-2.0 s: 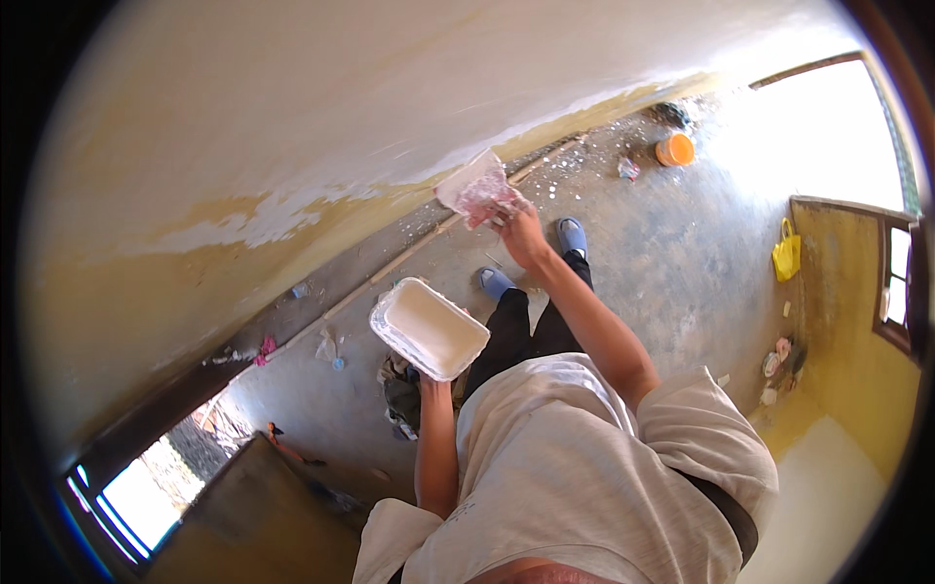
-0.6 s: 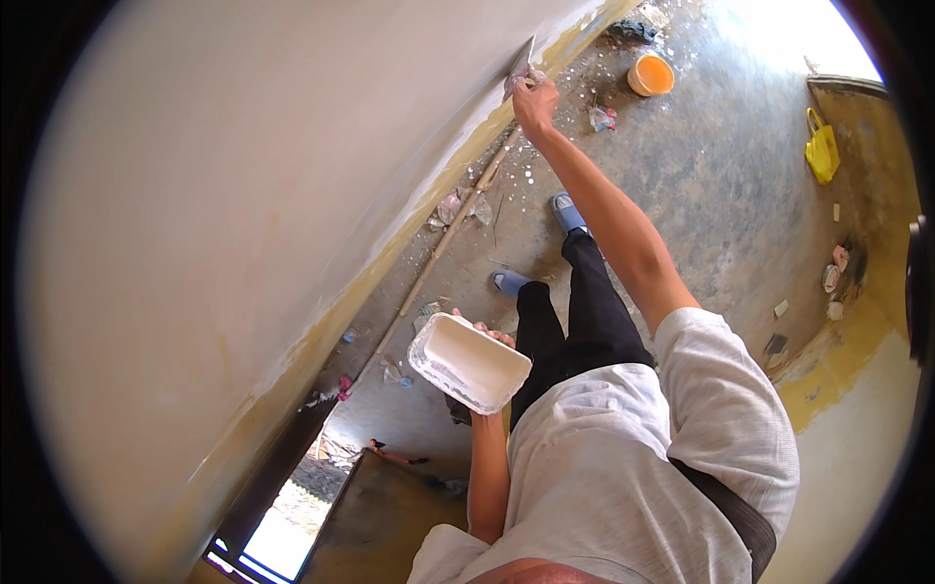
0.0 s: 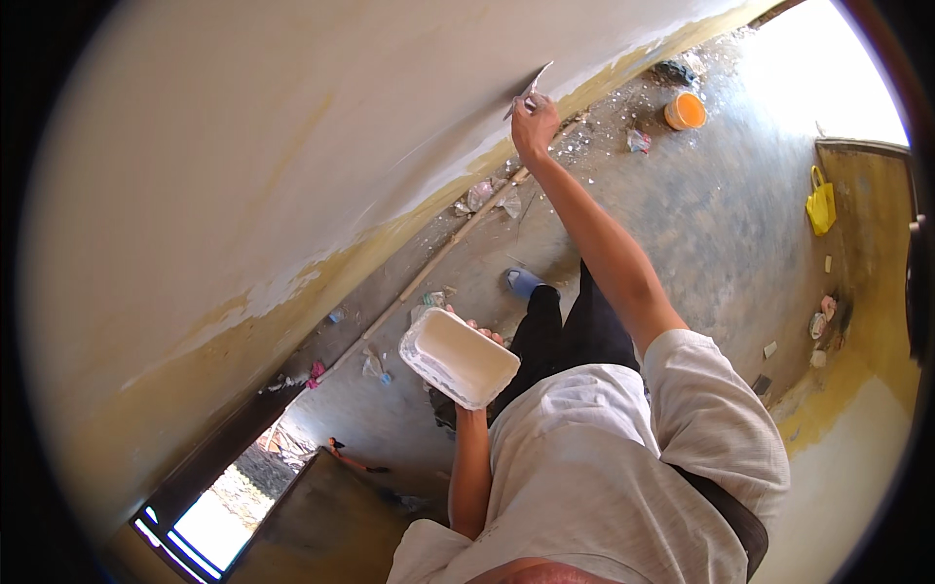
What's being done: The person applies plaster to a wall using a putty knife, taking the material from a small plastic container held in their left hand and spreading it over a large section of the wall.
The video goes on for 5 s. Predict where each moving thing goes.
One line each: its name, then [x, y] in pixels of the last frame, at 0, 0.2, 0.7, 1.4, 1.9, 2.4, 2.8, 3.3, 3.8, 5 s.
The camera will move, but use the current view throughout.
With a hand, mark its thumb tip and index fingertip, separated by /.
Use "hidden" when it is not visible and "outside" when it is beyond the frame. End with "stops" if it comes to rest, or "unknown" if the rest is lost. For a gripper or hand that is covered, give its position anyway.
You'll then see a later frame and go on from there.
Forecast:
wide plaster-covered putty knife: [530, 88] [486, 117] [348, 225] [548, 220] [645, 106] [624, 57] [614, 51] [539, 79] [378, 188] [646, 135]
white rectangular plastic plaster container: [459, 358] [440, 371] [422, 392] [447, 324] [524, 288] [524, 296] [525, 302] [446, 352] [422, 376] [524, 290]
left hand: [440, 343]/[447, 313] [419, 359]/[426, 329] [399, 384]/[403, 353] [417, 332]/[427, 298] [500, 267]/[513, 231] unknown
right hand: [516, 99]/[526, 92] [470, 133]/[483, 119] [350, 243]/[353, 236] [589, 229]/[574, 227] [652, 113]/[646, 106] [629, 66]/[625, 62] [610, 58]/[608, 61] [533, 92]/[536, 90] [372, 214]/[375, 198] [658, 147]/[649, 140]

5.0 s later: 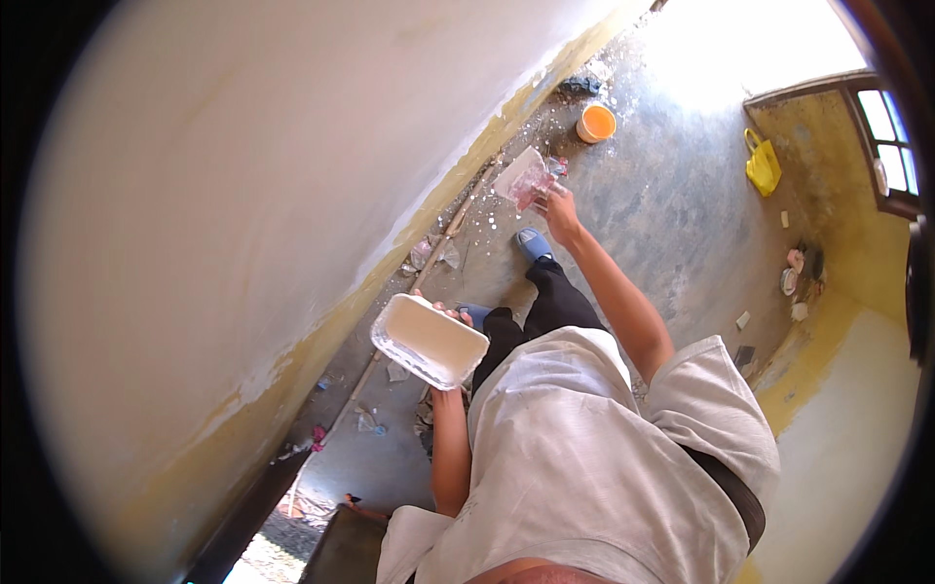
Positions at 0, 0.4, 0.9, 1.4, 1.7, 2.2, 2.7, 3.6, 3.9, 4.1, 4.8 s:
wide plaster-covered putty knife: [523, 178] [521, 101] [467, 133] [519, 87] [505, 97] [479, 104] [441, 134] [267, 354] [314, 359] [372, 307] [539, 152]
white rectangular plastic plaster container: [430, 342] [470, 334] [468, 330] [468, 337] [462, 336] [434, 360] [393, 393] [373, 414] [376, 410] [384, 385] [457, 314]
left hand: [407, 326]/[417, 293] [448, 313]/[462, 286] [449, 310]/[454, 285] [452, 317]/[459, 293] [441, 320]/[456, 295] [415, 343]/[427, 314] [373, 383]/[379, 354] [357, 413]/[352, 390] [361, 410]/[356, 388] [367, 389]/[366, 364] [432, 296]/[441, 265]
right hand: [535, 186]/[528, 182] [522, 110]/[520, 108] [484, 143]/[482, 140] [524, 104]/[525, 94] [511, 109]/[512, 97] [475, 117]/[476, 109] [439, 151]/[439, 140] [280, 371]/[280, 365] [339, 356]/[329, 352] [398, 303]/[386, 302] [545, 160]/[539, 157]

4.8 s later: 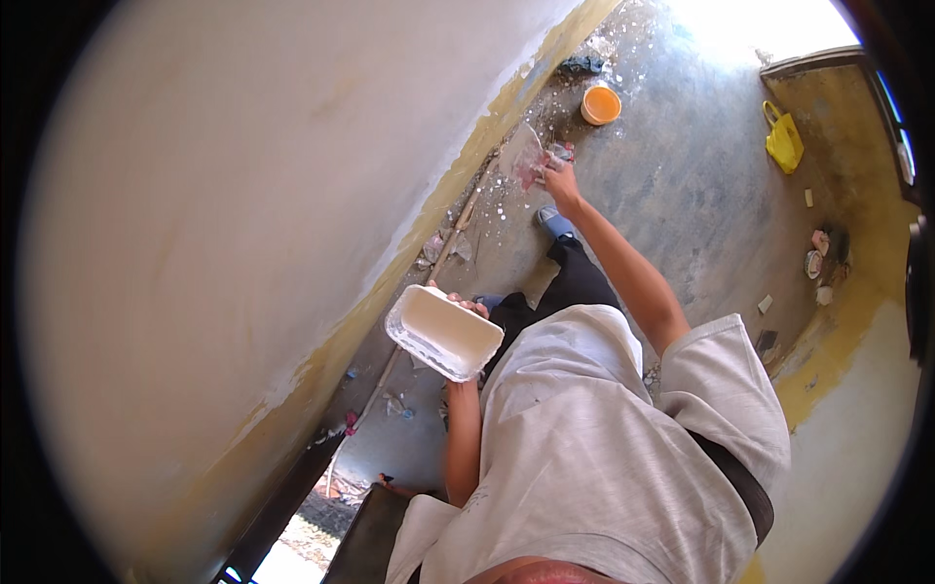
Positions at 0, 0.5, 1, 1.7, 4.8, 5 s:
wide plaster-covered putty knife: [524, 155] [479, 111] [508, 126] [457, 139] [497, 102] [459, 129]
white rectangular plastic plaster container: [444, 333] [463, 363] [462, 368] [448, 382] [445, 376] [439, 383]
left hand: [419, 319]/[427, 287] [443, 342]/[449, 316] [440, 347]/[448, 320] [435, 362]/[437, 336] [428, 356]/[428, 326] [417, 365]/[424, 335]
right hand: [531, 163]/[526, 160] [470, 128]/[475, 124] [509, 141]/[510, 130] [458, 158]/[459, 145] [496, 119]/[493, 115] [458, 151]/[458, 139]

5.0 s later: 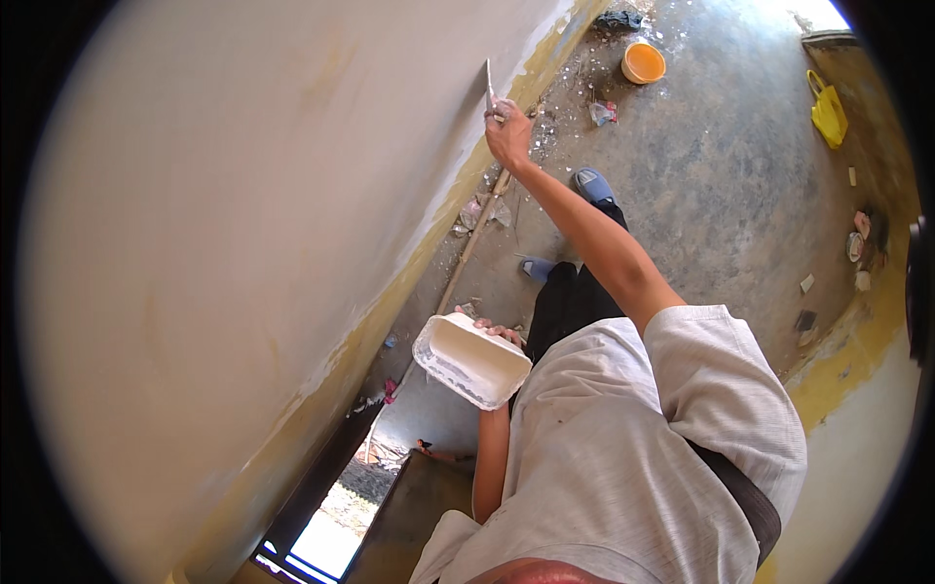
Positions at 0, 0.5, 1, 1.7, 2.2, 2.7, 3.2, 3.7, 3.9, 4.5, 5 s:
wide plaster-covered putty knife: [491, 89] [416, 176] [403, 269] [583, 122] [535, 43] [446, 136] [390, 247] [458, 259] [496, 216] [543, 80] [466, 127]
white rectangular plastic plaster container: [472, 361] [449, 377] [455, 378] [473, 375] [478, 359] [462, 372] [467, 384] [463, 374] [462, 362] [491, 323] [472, 343]
left hand: [449, 342]/[457, 309] [437, 361]/[433, 340] [436, 373]/[434, 349] [451, 360]/[458, 326] [459, 337]/[466, 307] [448, 359]/[448, 336] [454, 376]/[449, 359] [448, 367]/[448, 346] [448, 350]/[448, 328] [478, 305]/[485, 280] [453, 332]/[465, 305]
right hand: [490, 113]/[490, 100] [414, 200]/[414, 184] [414, 273]/[406, 266] [595, 138]/[591, 135] [541, 59]/[542, 44] [438, 157]/[444, 143] [388, 267]/[389, 245] [471, 261]/[464, 257] [515, 221]/[507, 216] [547, 91]/[547, 84] [460, 150]/[465, 136]

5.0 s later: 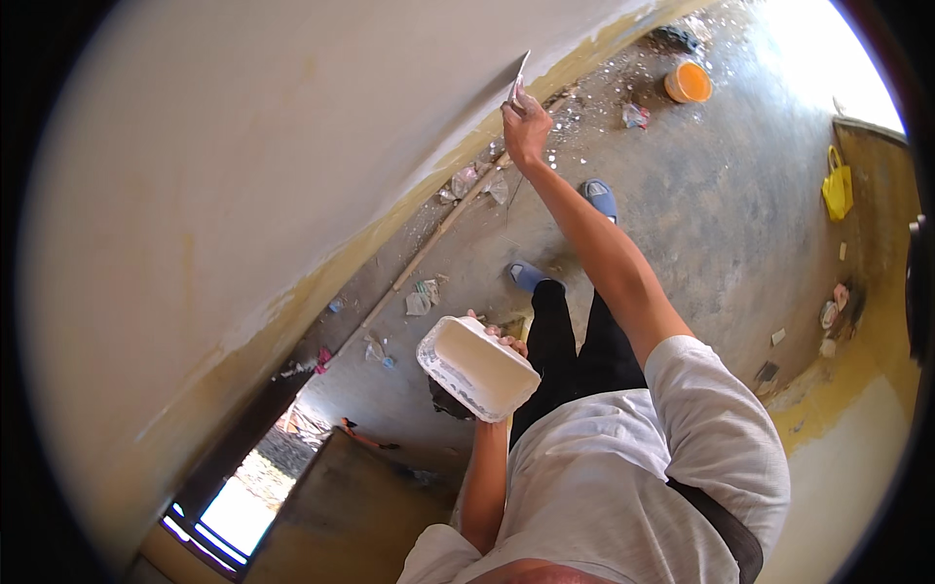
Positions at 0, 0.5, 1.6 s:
wide plaster-covered putty knife: [520, 77] [394, 190] [614, 122]
white rectangular plastic plaster container: [478, 368] [435, 409] [481, 372]
left hand: [452, 349]/[472, 313] [417, 398]/[419, 371] [464, 353]/[474, 318]
right hand: [504, 104]/[513, 89] [387, 215]/[390, 196] [626, 133]/[619, 127]

